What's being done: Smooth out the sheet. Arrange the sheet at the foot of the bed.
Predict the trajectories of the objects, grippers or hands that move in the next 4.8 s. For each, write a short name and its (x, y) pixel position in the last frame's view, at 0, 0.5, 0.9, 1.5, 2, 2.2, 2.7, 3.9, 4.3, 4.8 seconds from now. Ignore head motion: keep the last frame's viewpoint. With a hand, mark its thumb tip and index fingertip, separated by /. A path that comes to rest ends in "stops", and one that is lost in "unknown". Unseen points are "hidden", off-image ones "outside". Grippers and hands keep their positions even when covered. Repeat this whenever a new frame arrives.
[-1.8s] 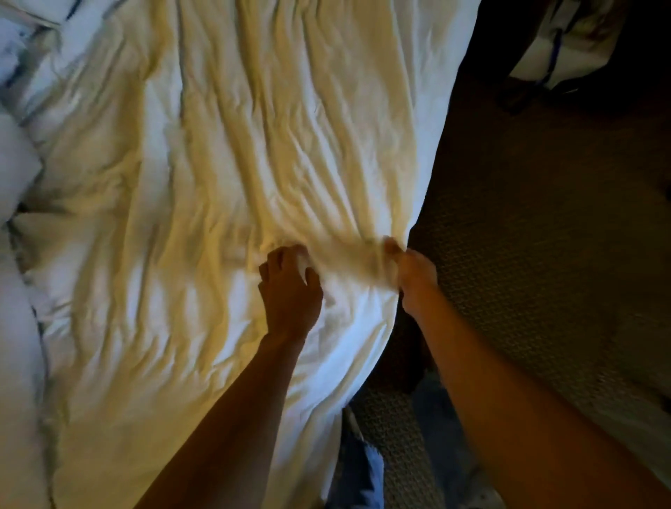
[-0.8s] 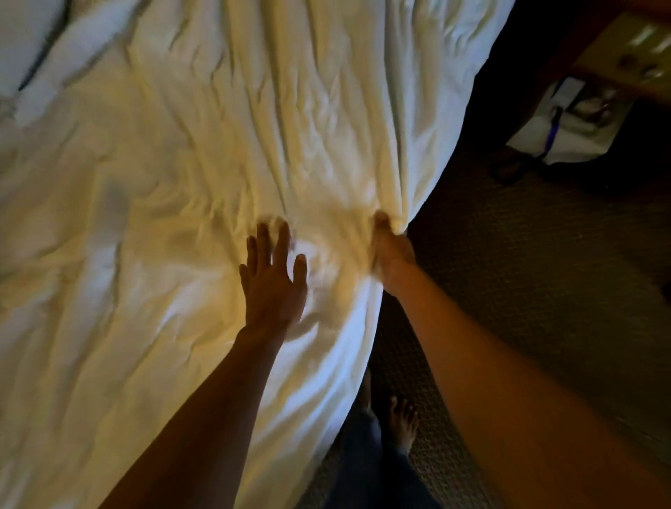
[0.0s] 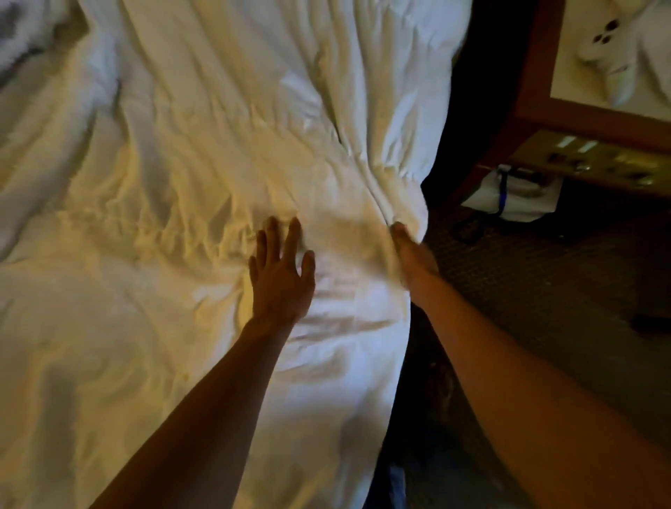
white duvet sheet: (210, 262) (255, 143) (286, 78) (306, 2) outside outside (195, 295) stops
left hand: (308, 253)/(292, 220) (347, 152)/(330, 123) (368, 60)/(349, 25) outside outside outside outside unknown
right hand: (398, 226)/(410, 240) (416, 138)/(421, 160) (424, 71)/(423, 93) outside outside outside outside unknown

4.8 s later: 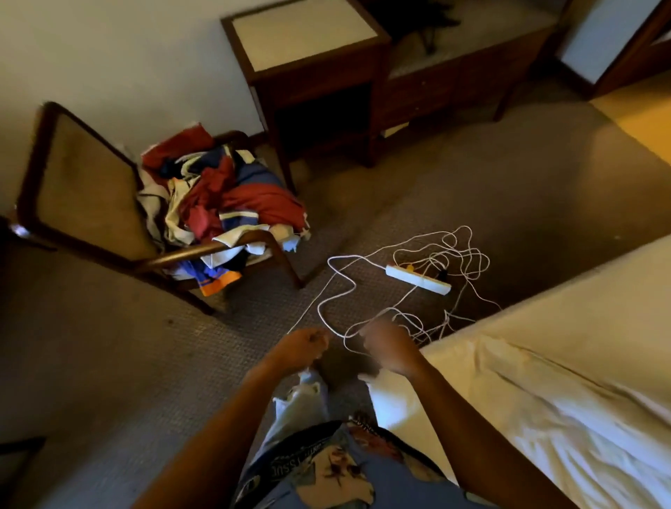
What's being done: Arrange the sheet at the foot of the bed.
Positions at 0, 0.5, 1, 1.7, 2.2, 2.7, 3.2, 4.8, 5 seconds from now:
white duvet sheet: (556, 436) (556, 436) (556, 436) (556, 436) (556, 436) (556, 436) outside hidden outside
left hand: (323, 346)/(329, 343) (347, 219)/(353, 222) (472, 152)/(477, 157) (641, 125)/(646, 128) outside outside outside unknown
right hand: (369, 338)/(359, 341) (372, 231)/(366, 233) (480, 168)/(475, 169) (640, 148)/(642, 143) outside outside outside unknown

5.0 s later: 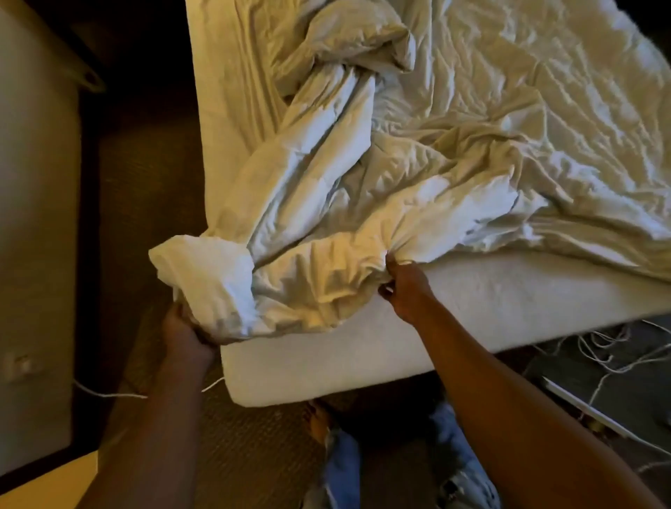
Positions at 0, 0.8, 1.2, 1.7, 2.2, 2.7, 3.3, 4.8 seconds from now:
white duvet sheet: (440, 147) (420, 208) (420, 208) (420, 216) (412, 154) (412, 154) (412, 154) (443, 107)
left hand: (191, 291)/(211, 285) (246, 351)/(244, 357) (230, 384)/(225, 391) (226, 396)/(218, 403) (247, 466)/(253, 471) outside outside (251, 3)/(258, 14)
right hand: (385, 252)/(382, 251) (405, 334)/(401, 337) (430, 324)/(424, 319) (446, 371)/(442, 366) (383, 421)/(376, 420) (191, 477)/(179, 469) outside (273, 24)/(292, 38)

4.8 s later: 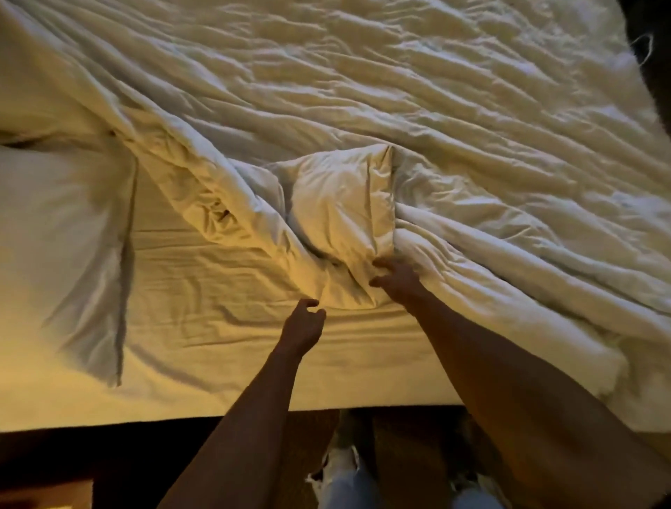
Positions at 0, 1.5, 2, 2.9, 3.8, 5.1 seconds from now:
white duvet sheet: (419, 136) (81, 241) outside outside outside outside
left hand: (322, 312)/(319, 307) outside outside outside outside outside
right hand: (368, 286)/(372, 268) outside outside outside outside outside

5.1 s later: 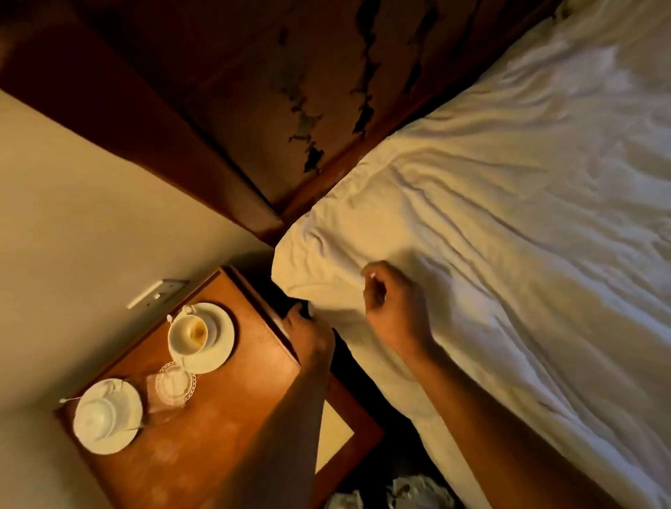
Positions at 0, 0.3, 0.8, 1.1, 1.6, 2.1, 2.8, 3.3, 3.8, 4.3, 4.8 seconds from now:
white duvet sheet: (524, 241) (494, 266) (511, 292) (522, 287) (660, 391) outside outside outside outside outside outside
left hand: (316, 314)/(306, 308) (354, 318)/(346, 334) (316, 297)/(288, 285) (352, 329)/(338, 304) (467, 475)/(463, 451) outside outside outside outside outside outside
right hand: (374, 284)/(368, 278) (390, 397)/(415, 372) (388, 374)/(379, 356) (390, 379)/(387, 353) outside outside outside outside outside outside outside

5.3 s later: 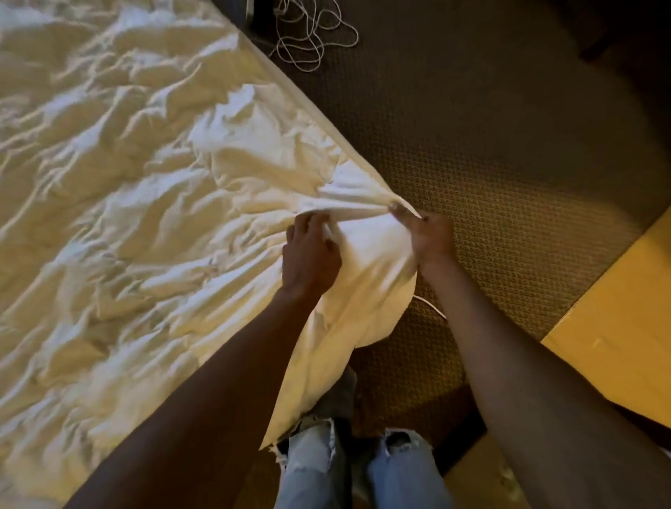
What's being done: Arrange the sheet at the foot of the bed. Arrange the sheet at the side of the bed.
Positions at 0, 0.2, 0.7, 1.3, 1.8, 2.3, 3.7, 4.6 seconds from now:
white duvet sheet: (157, 220) (161, 216) (58, 221) stops
left hand: (327, 244)/(326, 218) (344, 251)/(339, 229) (465, 173)/(452, 158) outside outside outside outside outside
right hand: (386, 212)/(394, 234) (396, 226)/(405, 247) (505, 135)/(493, 130) outside outside outside outside outside

